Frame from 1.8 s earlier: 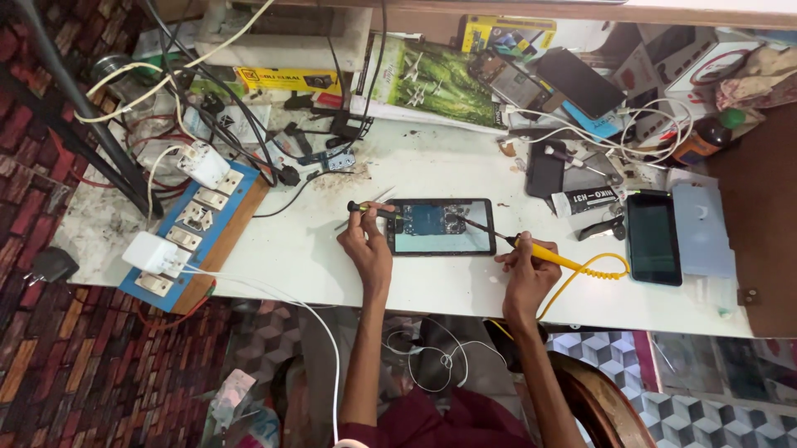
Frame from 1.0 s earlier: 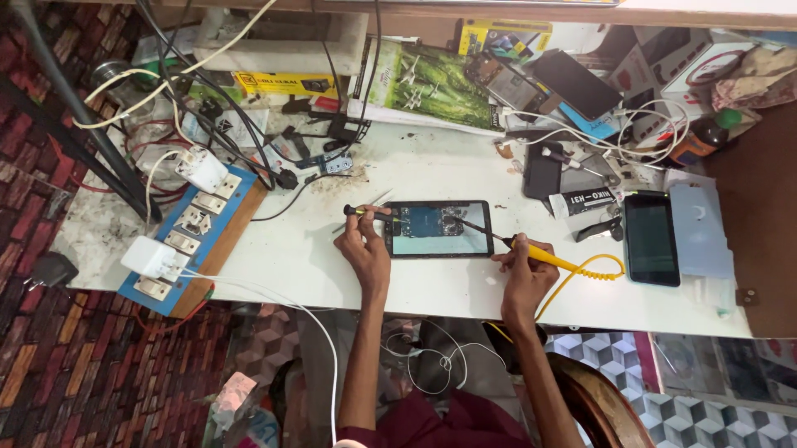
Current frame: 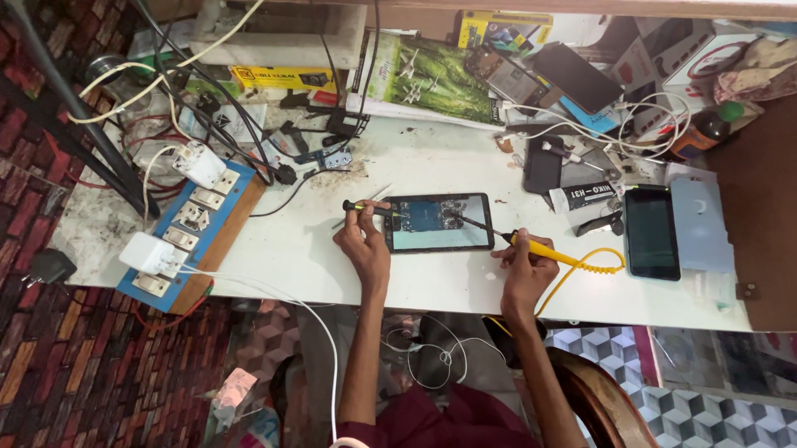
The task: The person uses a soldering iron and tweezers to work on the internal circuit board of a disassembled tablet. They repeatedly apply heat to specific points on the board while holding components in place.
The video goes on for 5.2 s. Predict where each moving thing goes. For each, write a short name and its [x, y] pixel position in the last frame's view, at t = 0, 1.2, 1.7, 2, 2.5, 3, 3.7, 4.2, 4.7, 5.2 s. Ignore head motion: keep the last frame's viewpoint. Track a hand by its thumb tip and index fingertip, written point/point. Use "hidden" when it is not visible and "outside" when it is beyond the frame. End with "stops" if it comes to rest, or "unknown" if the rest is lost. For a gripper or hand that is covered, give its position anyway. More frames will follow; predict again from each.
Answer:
yellow soldering iron: [537, 248] [538, 250] [537, 246] [546, 242] [553, 202] [561, 208] [544, 203] stops
right hand: [524, 231]/[518, 239] [526, 234]/[522, 244] [525, 230]/[519, 236] [538, 229]/[532, 222] [549, 185]/[539, 191] [555, 192]/[549, 193] [533, 190]/[524, 198] [543, 189]/[533, 199] [542, 188]/[535, 194] [537, 189]/[528, 194]

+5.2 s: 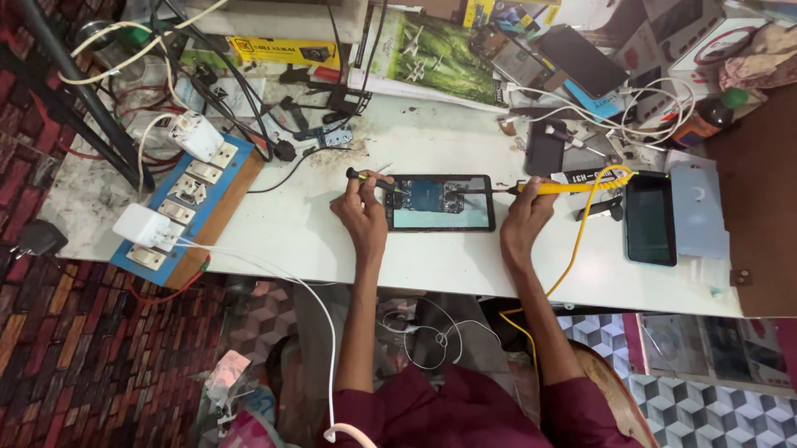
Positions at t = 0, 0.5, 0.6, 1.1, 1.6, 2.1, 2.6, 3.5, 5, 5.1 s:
yellow soldering iron: [547, 189] [542, 189] [542, 189] [543, 197] [544, 204] [538, 209] [548, 204] [547, 205] [539, 213] [539, 211]
right hand: [538, 174]/[528, 179] [534, 174]/[522, 180] [534, 174]/[523, 181] [534, 183]/[527, 185] [536, 192]/[530, 195] [525, 196]/[520, 199] [534, 190]/[530, 192] [526, 189]/[527, 188] [520, 199]/[524, 209] [521, 199]/[525, 208]

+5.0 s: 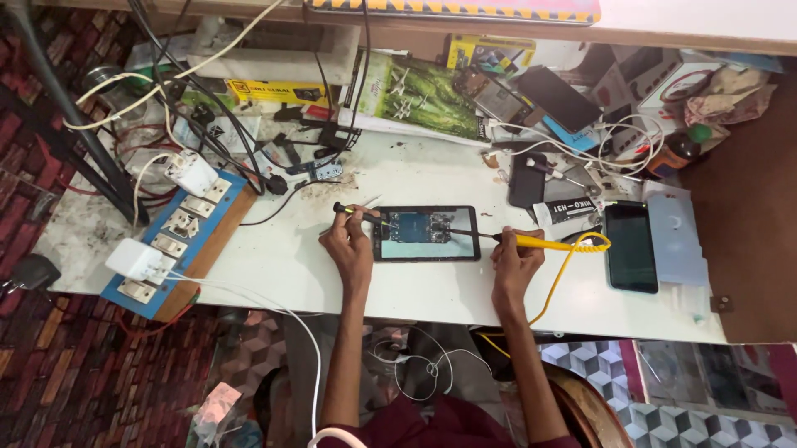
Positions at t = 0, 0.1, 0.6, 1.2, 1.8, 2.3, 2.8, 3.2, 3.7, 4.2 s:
yellow soldering iron: [526, 241] [525, 239] [527, 238] [529, 237] [535, 239] [527, 235] [528, 239] [527, 232] [520, 180] [505, 163]
right hand: [507, 228]/[511, 237] [507, 227]/[512, 237] [509, 224]/[512, 234] [510, 224]/[516, 236] [521, 223]/[522, 235] [509, 220]/[513, 229] [510, 223]/[518, 234] [510, 218]/[514, 230] [496, 182]/[501, 186] [475, 165]/[490, 171]

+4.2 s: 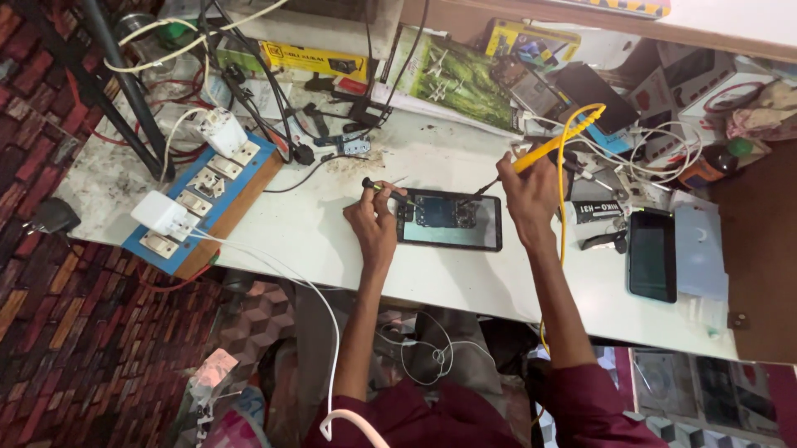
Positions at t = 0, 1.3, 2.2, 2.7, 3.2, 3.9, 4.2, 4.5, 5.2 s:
yellow soldering iron: [532, 158] [506, 140] [566, 194] [548, 215] [543, 213] [511, 195] [517, 176] [515, 167] [523, 162]
right hand: [502, 157]/[515, 165] [486, 155]/[488, 160] [550, 182]/[538, 202] [534, 202]/[523, 208] [531, 204]/[521, 205] [480, 188]/[487, 194] [491, 173]/[503, 182] [494, 159]/[512, 154] [502, 153]/[508, 166]

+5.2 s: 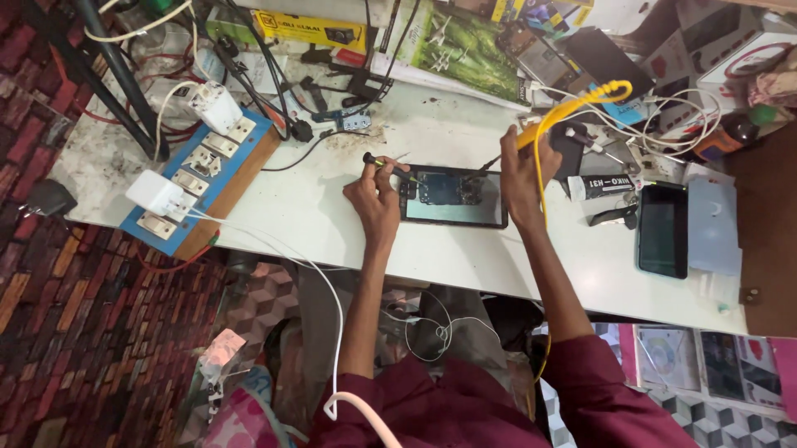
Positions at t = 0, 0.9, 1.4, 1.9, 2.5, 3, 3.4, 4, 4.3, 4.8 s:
yellow soldering iron: [530, 136] [581, 199] [566, 198] [557, 202] [552, 203] [557, 204] [562, 205] [592, 223] [641, 226] [625, 192]
right hand: [508, 126]/[515, 140] [574, 182]/[562, 191] [557, 185]/[551, 190] [541, 191]/[531, 200] [535, 191]/[527, 195] [543, 189]/[527, 199] [554, 197]/[546, 195] [561, 199]/[579, 210] [623, 206]/[644, 200] [651, 177]/[619, 197]

